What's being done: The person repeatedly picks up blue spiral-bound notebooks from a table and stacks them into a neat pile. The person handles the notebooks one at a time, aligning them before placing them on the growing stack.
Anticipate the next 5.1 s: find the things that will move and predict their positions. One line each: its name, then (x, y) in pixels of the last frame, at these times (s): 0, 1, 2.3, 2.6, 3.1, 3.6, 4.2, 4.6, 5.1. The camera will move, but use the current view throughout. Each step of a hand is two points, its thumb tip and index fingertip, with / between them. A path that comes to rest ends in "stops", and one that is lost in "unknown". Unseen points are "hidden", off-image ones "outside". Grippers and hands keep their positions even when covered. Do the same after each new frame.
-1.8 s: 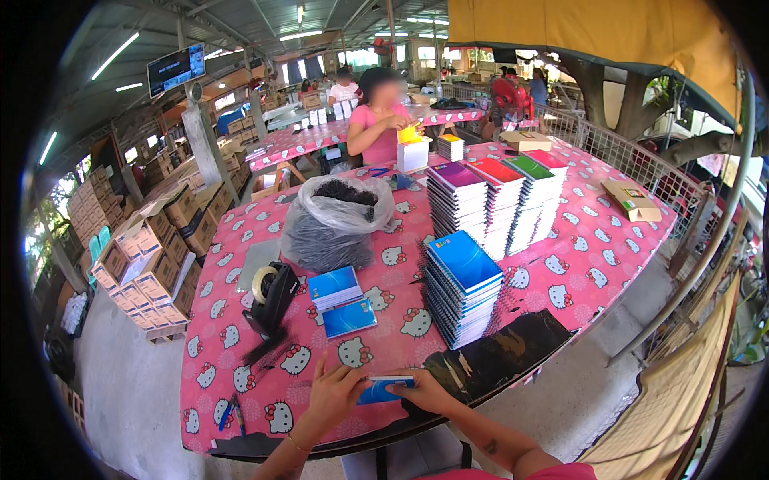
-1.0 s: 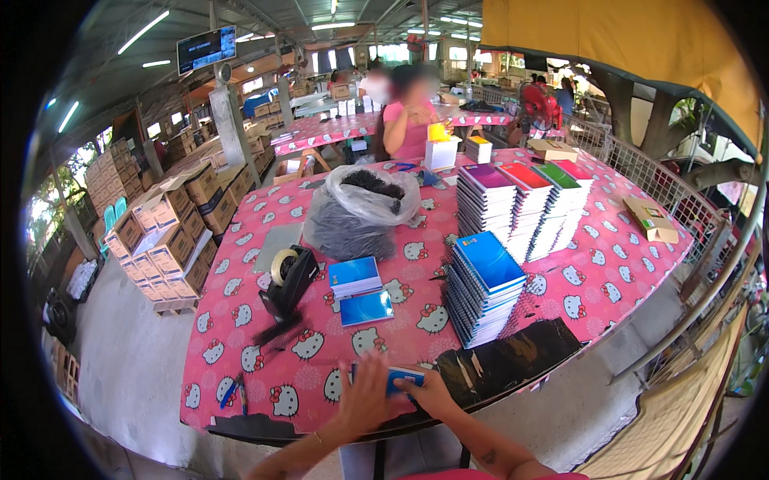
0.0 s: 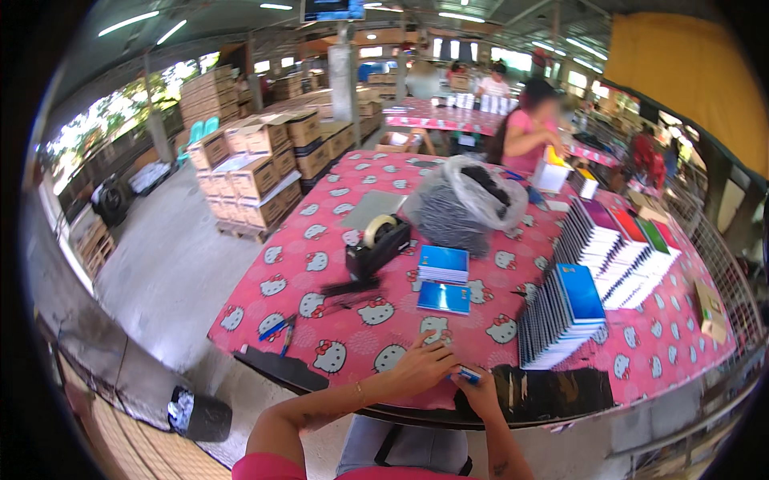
blue spiral notebook: (454, 371) (445, 361) (442, 366) (502, 325) (578, 292) stops
blue spiral notebook: (445, 298) (445, 298) (445, 298) (445, 298) (445, 298) (446, 300) (441, 297) (450, 318) (443, 307)
left hand: (450, 379)/(453, 358) (457, 368)/(461, 353) (449, 376)/(457, 365) (483, 330)/(500, 320) (542, 300)/(557, 291) (437, 313)/(444, 299) (442, 318)/(446, 309) (450, 331)/(463, 318) (445, 327)/(448, 316)
right hand: (454, 378)/(453, 369) (445, 370)/(444, 359) (464, 375)/(469, 370) (528, 354)/(552, 337) (589, 327)/(613, 306) (474, 371)/(493, 344) (462, 362)/(472, 342) (469, 350)/(487, 325) (467, 313)/(469, 301)

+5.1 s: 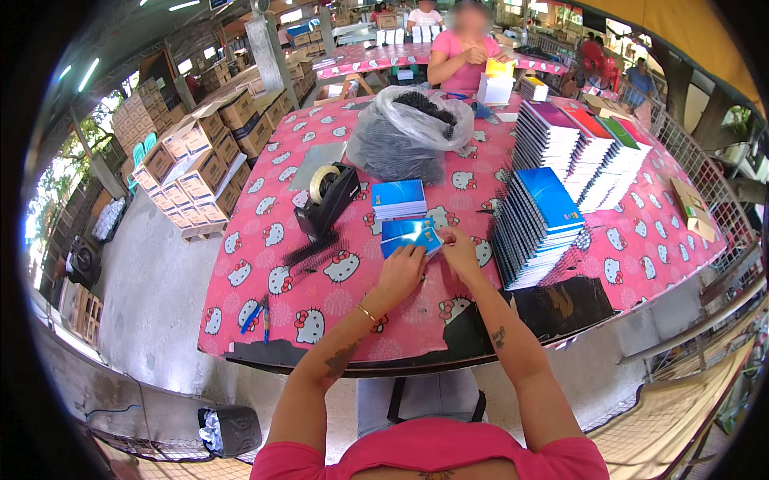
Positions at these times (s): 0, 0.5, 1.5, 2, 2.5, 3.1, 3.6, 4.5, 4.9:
blue spiral notebook: (413, 244) (431, 280) (423, 288) (425, 290) (427, 291) (424, 298) (433, 302) (431, 292) (427, 295)
black spiral binding coil: hidden hidden (322, 266) (373, 286) (382, 281) (396, 278) (408, 278) (430, 279) hidden
left hand: (421, 264)/(420, 252) (408, 280)/(421, 258) (346, 261)/(341, 249) (382, 286)/(382, 278) (391, 282)/(390, 272) (409, 305)/(396, 275) (423, 299)/(404, 261) (444, 321)/(428, 278) (450, 322)/(436, 275)
right hand: (440, 244)/(440, 231) (437, 282)/(442, 252) (434, 293)/(431, 274) (434, 292)/(430, 280) (436, 296)/(431, 285) (431, 300)/(428, 288) stops

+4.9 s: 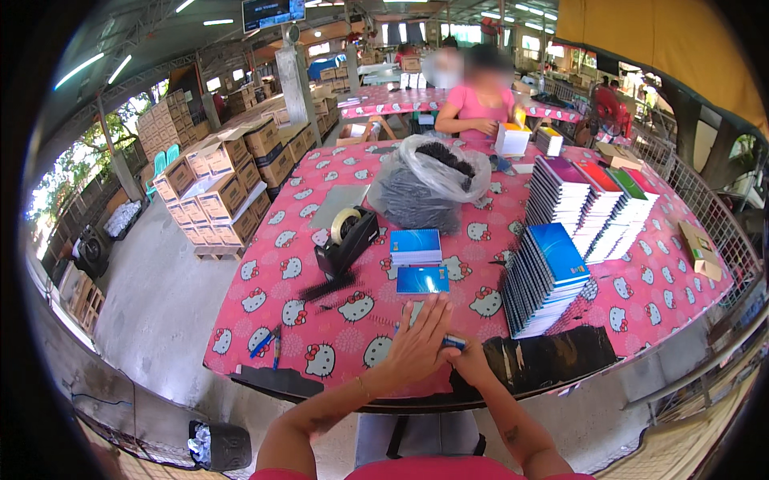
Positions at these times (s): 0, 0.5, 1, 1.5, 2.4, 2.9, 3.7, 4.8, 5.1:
blue spiral notebook: (437, 340) (431, 338) (431, 337) (427, 340) (506, 259) (560, 250) stops
blue spiral notebook: (423, 280) (423, 280) (423, 280) (423, 280) (423, 280) (423, 280) (444, 379) (429, 339) (431, 342)
left hand: (457, 366)/(448, 321) (443, 352)/(446, 328) (448, 341)/(448, 328) (449, 342)/(449, 331) (498, 277)/(497, 259) (557, 226)/(557, 210) (434, 393)/(440, 356) (411, 347)/(413, 320) (396, 341)/(394, 320)
right hand: (442, 350)/(437, 334) (438, 351)/(434, 338) (437, 349)/(436, 343) (450, 348)/(449, 334) (513, 329)/(545, 286) (578, 252)/(580, 231) (453, 399)/(443, 376) (436, 339)/(446, 323) (435, 346)/(436, 336)

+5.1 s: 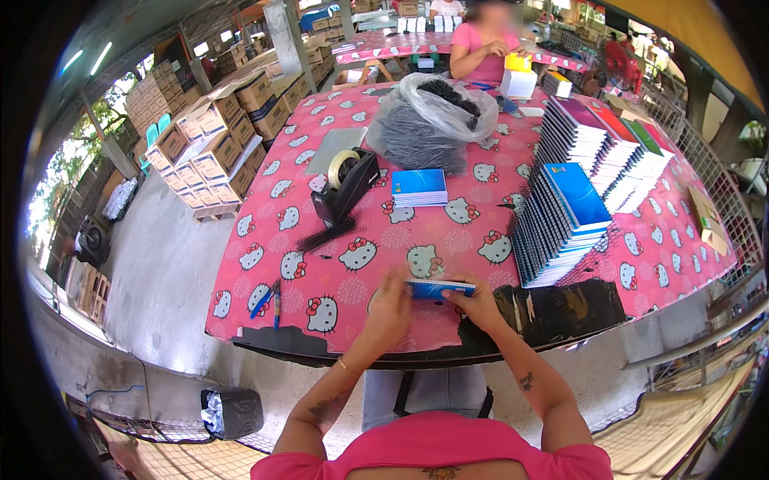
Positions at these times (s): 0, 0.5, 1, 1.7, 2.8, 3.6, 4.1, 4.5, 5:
blue spiral notebook: (440, 290) (438, 289) (439, 290) (449, 300) (444, 305) (436, 295) (445, 301) (441, 309) (442, 308)
black spiral binding coil: hidden (384, 280) (386, 277) (408, 281) (417, 285) (429, 278) hidden hidden hidden
left hand: (402, 290)/(400, 267) (396, 283)/(392, 275) (398, 282)/(397, 273) (422, 287)/(417, 264) (423, 295)/(424, 285) (433, 312)/(417, 271) (430, 303)/(426, 280) (427, 304)/(428, 293) (430, 308)/(431, 298)
right hand: (443, 295)/(444, 284) (447, 292)/(445, 281) (448, 293)/(446, 284) (451, 299)/(450, 288) (442, 303)/(441, 292) (438, 295)/(438, 281) (438, 306)/(436, 293) (437, 313)/(433, 295) (437, 314)/(433, 297)

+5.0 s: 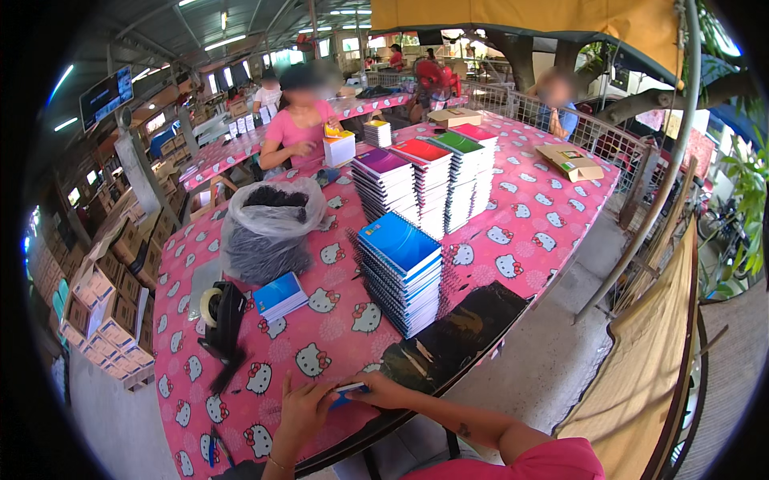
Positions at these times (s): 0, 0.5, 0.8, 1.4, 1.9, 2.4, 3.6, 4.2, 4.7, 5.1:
blue spiral notebook: (344, 394) (343, 394) (332, 392) (334, 391) (337, 387) (348, 388) (355, 226) (397, 241) stops
left hand: (336, 397)/(332, 389) (341, 396)/(331, 385) (367, 411)/(333, 383) (379, 403)/(344, 373) (356, 385)/(350, 373) (354, 388)/(348, 379) (335, 258)/(340, 241) (278, 285)/(267, 274) (259, 306)/(253, 304) (269, 312)/(265, 311)
right hand: (349, 397)/(337, 386) (349, 399)/(337, 388) (350, 395)/(340, 382) (355, 389)/(343, 377) (353, 393)/(349, 384) (368, 380)/(363, 373) (440, 258)/(446, 231) (417, 342)/(417, 326) (294, 299)/(305, 283) (299, 312)/(304, 285)

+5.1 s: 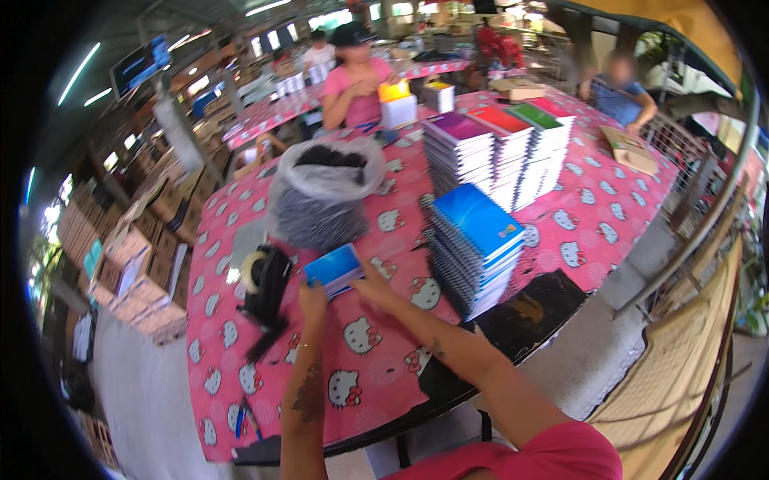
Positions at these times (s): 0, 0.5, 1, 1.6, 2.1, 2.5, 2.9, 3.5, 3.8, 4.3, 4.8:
small stack of unbound blue notebooks: (334, 271) (342, 273) (327, 283) (347, 295) (365, 296) stops
blue unbound notebook: hidden hidden hidden hidden (366, 289) (405, 345) (395, 349) (391, 358) (395, 354) (400, 353) (402, 354)
black spiral binding coil: hidden hidden hidden hidden hidden hidden hidden hidden (281, 326) (345, 364) (344, 359)
left hand: (320, 274)/(315, 273) (325, 271)/(311, 268) (304, 277)/(294, 274) (334, 294)/(329, 277) (363, 310)/(363, 293) (382, 351)/(385, 333) (304, 347)/(295, 327) (279, 325)/(274, 320) (290, 331)/(284, 323) (358, 366)/(355, 355) (358, 361)/(354, 352)
right hand: (354, 278)/(362, 249) (362, 293)/(363, 266) (358, 275)/(361, 251) (364, 346)/(357, 324) (357, 360)/(348, 333) (407, 350)/(405, 326) (410, 351)/(408, 339) (406, 360)/(396, 350) (407, 357)/(397, 344) (412, 354)/(402, 341) (414, 354)/(405, 343)

